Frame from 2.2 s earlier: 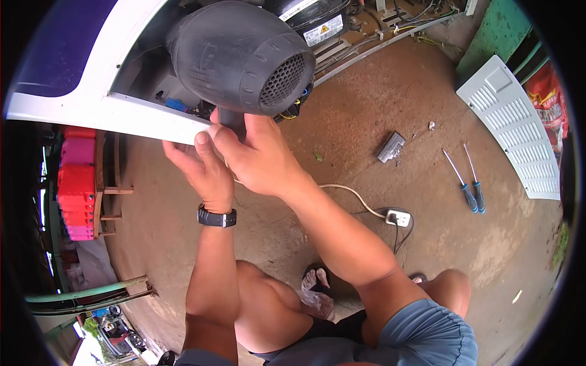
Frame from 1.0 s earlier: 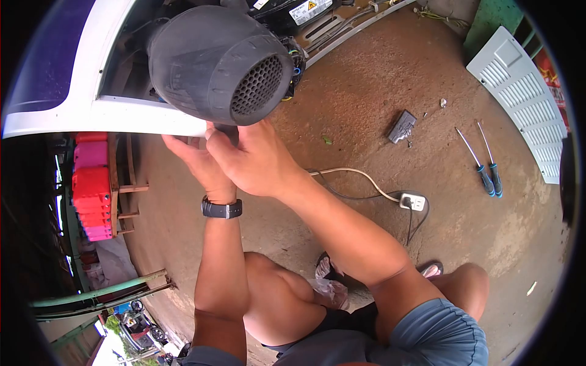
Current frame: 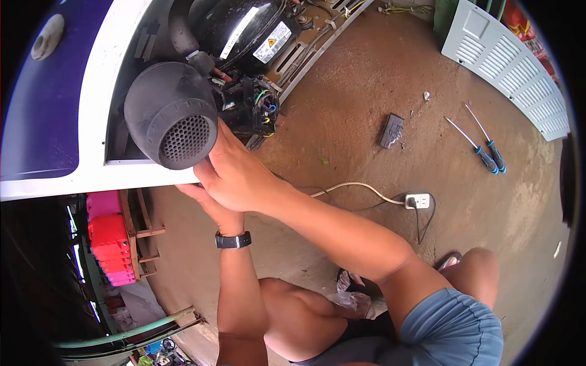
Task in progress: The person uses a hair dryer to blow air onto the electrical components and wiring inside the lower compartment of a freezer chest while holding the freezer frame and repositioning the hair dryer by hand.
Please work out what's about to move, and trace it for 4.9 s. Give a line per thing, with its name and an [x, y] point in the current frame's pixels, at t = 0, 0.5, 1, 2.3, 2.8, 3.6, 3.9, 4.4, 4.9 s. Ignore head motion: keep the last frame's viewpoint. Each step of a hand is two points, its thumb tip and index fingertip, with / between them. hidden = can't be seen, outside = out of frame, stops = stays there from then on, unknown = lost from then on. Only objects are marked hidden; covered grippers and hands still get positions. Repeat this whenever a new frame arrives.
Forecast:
dark gray hair dryer: [171, 115] [158, 101] [154, 105] [175, 102] [183, 97] [175, 122] [172, 128] [177, 129] [203, 116]
left hand: [225, 161]/[179, 162] [225, 169]/[196, 161] [220, 168]/[188, 160] [226, 162]/[173, 163] [223, 162]/[174, 169] [209, 171]/[177, 164] [203, 170]/[176, 163] [190, 173]/[176, 162] [147, 194]/[144, 184]
right hand: [198, 159]/[203, 114] [179, 145]/[187, 101] [183, 147]/[189, 106] [184, 150]/[188, 104] [178, 144]/[177, 129] [196, 169]/[194, 126] [202, 175]/[209, 131] [197, 175]/[208, 128] [218, 166]/[208, 125]

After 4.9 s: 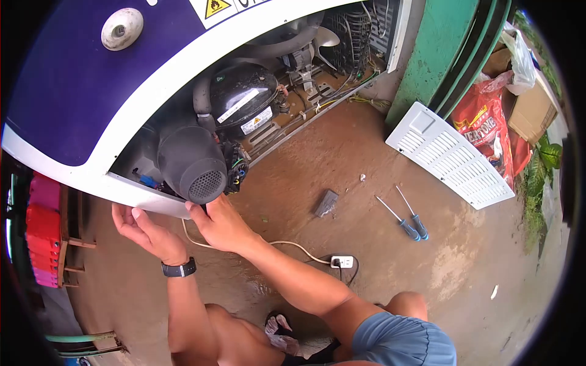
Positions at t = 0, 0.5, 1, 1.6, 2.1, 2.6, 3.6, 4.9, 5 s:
dark gray hair dryer: [191, 163] [185, 172] [179, 168] [169, 167] [170, 172] [179, 166] [208, 163] [203, 209] [205, 210]
right hand: [193, 206]/[193, 171] [187, 213]/[186, 201] [186, 212]/[189, 172] [180, 202]/[194, 163] [185, 211]/[197, 172] [191, 217]/[191, 176] [195, 205]/[195, 190] [203, 252]/[196, 228] [209, 255]/[200, 230]

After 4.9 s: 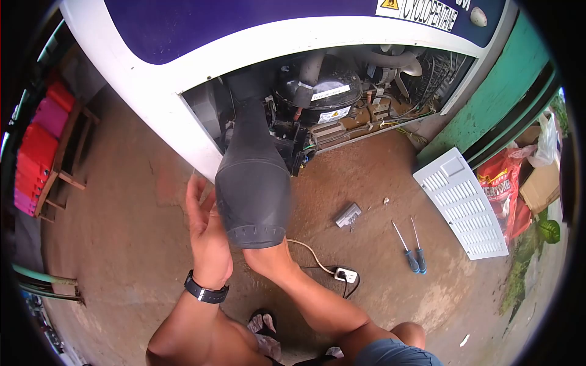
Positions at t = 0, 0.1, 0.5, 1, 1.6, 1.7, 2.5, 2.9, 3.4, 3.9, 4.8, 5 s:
dark gray hair dryer: [253, 183] [255, 185] [260, 185] [273, 196] [269, 211] [262, 210] [218, 186] [224, 181] [231, 181] [229, 184] [235, 177] [237, 178]
left hand: [218, 203]/[198, 176] [219, 199]/[199, 174] [238, 196]/[234, 182] [302, 213]/[324, 210] [315, 200]/[339, 221] [312, 200]/[335, 222] [265, 193]/[296, 203] [251, 222]/[298, 205] [251, 211]/[291, 191] [248, 218]/[285, 197] [245, 209]/[283, 192] [247, 209]/[284, 191]
right hand: [237, 230]/[239, 201] [243, 235]/[243, 204] [265, 228]/[274, 192] [286, 240]/[294, 195] [286, 239]/[297, 201] [282, 238]/[294, 200] [255, 229]/[270, 189] [258, 232]/[273, 190] [268, 235]/[279, 200] [269, 237]/[281, 198] [269, 232]/[286, 192] [271, 232]/[287, 193]

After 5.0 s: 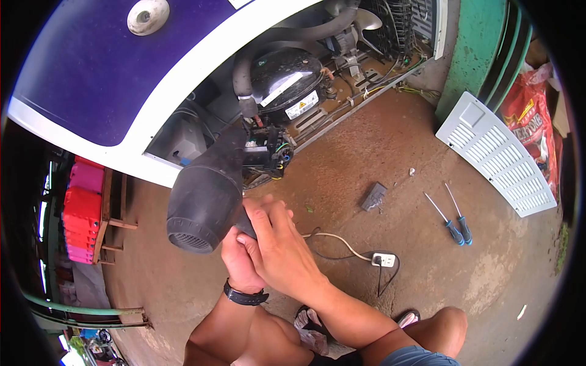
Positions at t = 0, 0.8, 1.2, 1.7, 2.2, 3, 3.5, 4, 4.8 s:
dark gray hair dryer: [207, 198] [206, 199] [208, 194] [200, 201] [206, 190] [205, 190] [204, 192] [195, 198] [262, 155]
left hand: [225, 221]/[263, 196] [232, 226]/[256, 203] [234, 224]/[255, 205] [212, 217]/[225, 206] [224, 214]/[225, 200] [231, 216]/[232, 205] [233, 216]/[233, 206] [231, 221]/[232, 209] [220, 205]/[199, 187]
right hand: [245, 237]/[247, 201] [243, 241]/[249, 204] [244, 241]/[248, 203] [238, 244]/[242, 205] [244, 236]/[249, 195] [245, 236]/[250, 196] [244, 236]/[247, 196] [239, 247]/[244, 202] [263, 219]/[264, 186]

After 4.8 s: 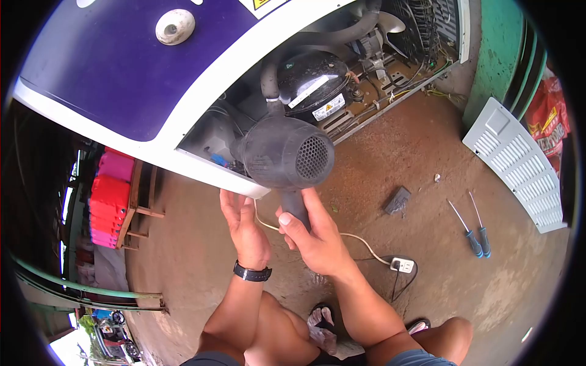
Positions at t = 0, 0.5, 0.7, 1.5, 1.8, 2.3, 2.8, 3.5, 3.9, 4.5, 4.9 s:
dark gray hair dryer: [287, 156] [273, 127] [261, 112] [262, 120] [242, 140] [222, 155] [239, 146] [250, 133] [249, 125] [264, 135] [251, 141]
left hand: [246, 200]/[228, 181] [239, 192]/[234, 182] [242, 189]/[235, 181] [249, 202]/[232, 190] [264, 209]/[248, 191] [261, 206]/[249, 190] [265, 204]/[257, 189] [304, 244]/[308, 243] unknown
right hand: [283, 215]/[288, 184] [274, 188]/[284, 157] [265, 173]/[274, 148] [269, 181]/[277, 158] [263, 198]/[265, 170] [257, 207]/[252, 176] [269, 208]/[273, 171] [274, 194]/[276, 161] [270, 181]/[275, 170] [283, 195]/[289, 160] [274, 199]/[278, 166]

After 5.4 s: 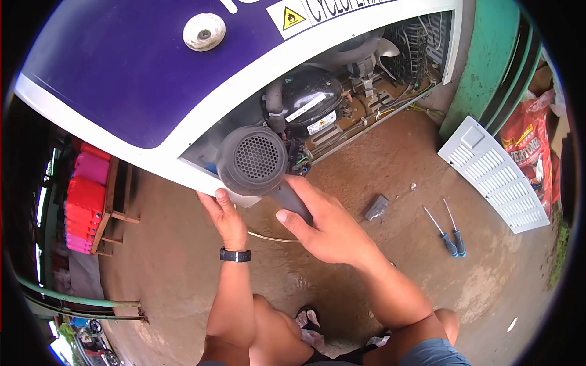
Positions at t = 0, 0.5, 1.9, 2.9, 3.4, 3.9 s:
dark gray hair dryer: [254, 163] [240, 180] [262, 149] [254, 151] [253, 155] [248, 161]
left hand: [218, 189]/[198, 176] [227, 194]/[214, 184] [217, 193]/[208, 175] stops
right hand: [285, 213]/[280, 180] [275, 226]/[275, 188] [281, 209]/[286, 167] [277, 212]/[279, 170] [279, 214]/[278, 175] [275, 217]/[277, 176]

